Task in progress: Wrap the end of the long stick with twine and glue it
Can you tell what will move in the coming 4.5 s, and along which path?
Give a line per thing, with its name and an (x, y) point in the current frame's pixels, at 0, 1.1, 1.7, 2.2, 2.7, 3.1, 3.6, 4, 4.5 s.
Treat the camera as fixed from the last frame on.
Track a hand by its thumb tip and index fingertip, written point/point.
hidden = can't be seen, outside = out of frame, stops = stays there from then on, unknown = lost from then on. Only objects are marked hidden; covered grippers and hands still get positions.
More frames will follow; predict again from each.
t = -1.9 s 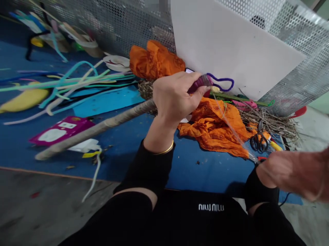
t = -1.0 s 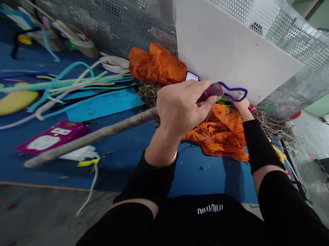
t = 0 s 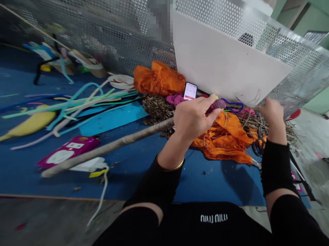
long wrapped stick with purple loop: (140, 135) (190, 136) (189, 127) (185, 129) (187, 128) (196, 137) (177, 148) (161, 145) (152, 146)
length of thin beige twine: (254, 100) (247, 137) (241, 140) (239, 141) (239, 138) (243, 137) (234, 146) (231, 139) (236, 137)
left hand: (219, 107)/(216, 99) (240, 133)/(236, 125) (235, 127)/(235, 121) (237, 126)/(229, 121) (238, 126)/(229, 119) (241, 145)/(232, 140) (231, 154)/(223, 149) (225, 148)/(222, 142) (225, 145)/(227, 137)
right hand: (264, 97)/(266, 101) (267, 136)/(255, 151) (266, 134)/(257, 148) (259, 134)/(254, 150) (261, 129)/(258, 143) (252, 122)/(254, 135) (230, 127)/(240, 135) (232, 129)/(240, 138) (238, 127)/(238, 137)

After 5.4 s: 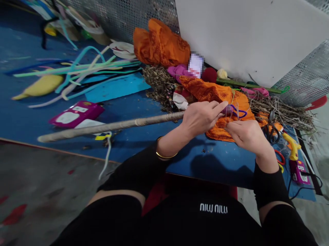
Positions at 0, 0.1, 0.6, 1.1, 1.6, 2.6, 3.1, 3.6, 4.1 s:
long wrapped stick with purple loop: (141, 122) (142, 123) (135, 128) (146, 129) (146, 132) (149, 125) (162, 123) (160, 117) (144, 116)
length of thin beige twine: (230, 116) (230, 117) (261, 104) (223, 114) (225, 114) (230, 123) (234, 127) (233, 127) (234, 119)
left hand: (222, 114)/(225, 102) (222, 113)/(224, 102) (216, 106)/(217, 97) (216, 105)/(217, 95) (222, 109)/(218, 102) (222, 125)/(220, 116) (228, 133)/(228, 126) (227, 133)/(225, 128) (225, 126)/(225, 120)
right hand: (228, 129)/(235, 137) (229, 129)/(237, 137) (291, 109)/(290, 117) (225, 119)/(224, 113) (249, 115)/(240, 129) (232, 105)/(238, 116) (232, 104)/(236, 112) (233, 102)/(236, 113) (235, 109)/(240, 114)

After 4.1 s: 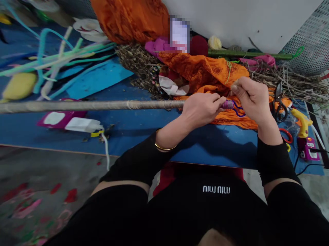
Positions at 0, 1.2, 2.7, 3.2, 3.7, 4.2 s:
long wrapped stick with purple loop: (123, 105) (137, 114) (121, 111) (129, 108) (123, 109) (137, 118)
length of thin beige twine: (230, 97) (220, 93) (236, 99) (217, 94) (204, 96) (224, 103)
left hand: (223, 108)/(223, 100) (220, 97)/(218, 85) (209, 85)/(204, 85) (209, 85)/(205, 83) (210, 84)/(205, 84) (211, 108)/(215, 99)
right hand: (231, 84)/(238, 90) (238, 91)/(233, 111) (266, 111)/(270, 119) (209, 102)/(210, 91) (220, 110)/(217, 122) (226, 80)/(230, 97)

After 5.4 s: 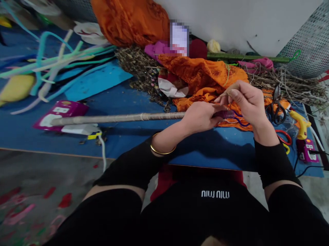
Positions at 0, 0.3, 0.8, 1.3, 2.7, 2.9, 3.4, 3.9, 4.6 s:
long wrapped stick with purple loop: (144, 117) (120, 113) (113, 115) (133, 116) (135, 122) (132, 125) (136, 119) (123, 113) (135, 116)
length of thin beige twine: (226, 103) (235, 99) (239, 102) (222, 104) (228, 96) (224, 97) (221, 100) (228, 98) (231, 92)
left hand: (220, 117)/(223, 109) (216, 114)/(222, 109) (214, 106)/(218, 97) (213, 99)/(218, 89) (215, 105)/(221, 96) (214, 102)/(218, 93) (213, 102)/(219, 90) (219, 102)/(224, 95) (213, 98)/(212, 85)
right hand: (230, 90)/(229, 102) (236, 85)/(239, 98) (245, 97)/(256, 109) (219, 122)/(225, 125) (237, 97)/(242, 111) (243, 77)/(235, 100) (234, 82)/(236, 102) (248, 75)/(248, 92) (231, 91)/(227, 111)

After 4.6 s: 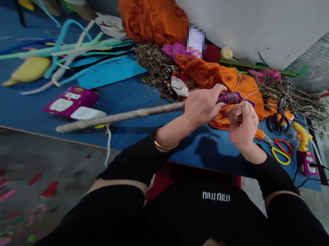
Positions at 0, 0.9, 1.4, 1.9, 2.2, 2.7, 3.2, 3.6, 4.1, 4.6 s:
long wrapped stick with purple loop: (149, 111) (141, 111) (117, 108) (126, 73) (154, 73) (152, 78) (151, 82) (170, 86) (154, 76) (152, 49)
length of thin beige twine: (246, 99) (232, 98) (250, 99) (268, 69) (246, 78) (236, 79) (241, 80) (243, 80) (245, 73) (258, 76)
left hand: (223, 102)/(223, 90) (221, 98)/(216, 94) (214, 87)/(207, 84) (225, 65)/(218, 58) (232, 81)/(226, 76) (229, 78)/(223, 72) (234, 87)/(228, 82) (229, 90)/(236, 81) (229, 74)/(230, 67) (233, 93)/(237, 89)
right hand: (247, 99)/(239, 117) (206, 129)/(210, 132) (274, 106)/(280, 117) (314, 70)/(303, 76) (261, 67)/(254, 80) (233, 81)/(227, 91) (241, 77)/(238, 87) (245, 74)/(243, 88) (242, 83)/(237, 93) (288, 59)/(273, 74)

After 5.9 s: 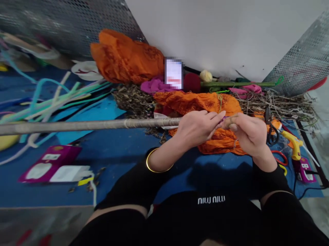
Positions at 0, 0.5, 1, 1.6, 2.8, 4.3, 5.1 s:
long wrapped stick with purple loop: (123, 124) (130, 129) (146, 130) (141, 124) (130, 119) (98, 137) (127, 133)
length of thin beige twine: (227, 120) (219, 120) (225, 115) (232, 122) (226, 122) (230, 107) (217, 112)
left hand: (217, 123)/(222, 113) (217, 115)/(212, 109) (217, 114)/(213, 107) (222, 129)/(218, 123) (218, 128)/(219, 121) (208, 107)/(201, 106) (212, 109)/(206, 101)
right hand: (229, 125)/(223, 135) (224, 131)/(221, 146) (232, 108)/(239, 124) (228, 106)/(236, 113) (226, 118)/(228, 128) (236, 114)/(239, 117) (215, 121)/(215, 128)

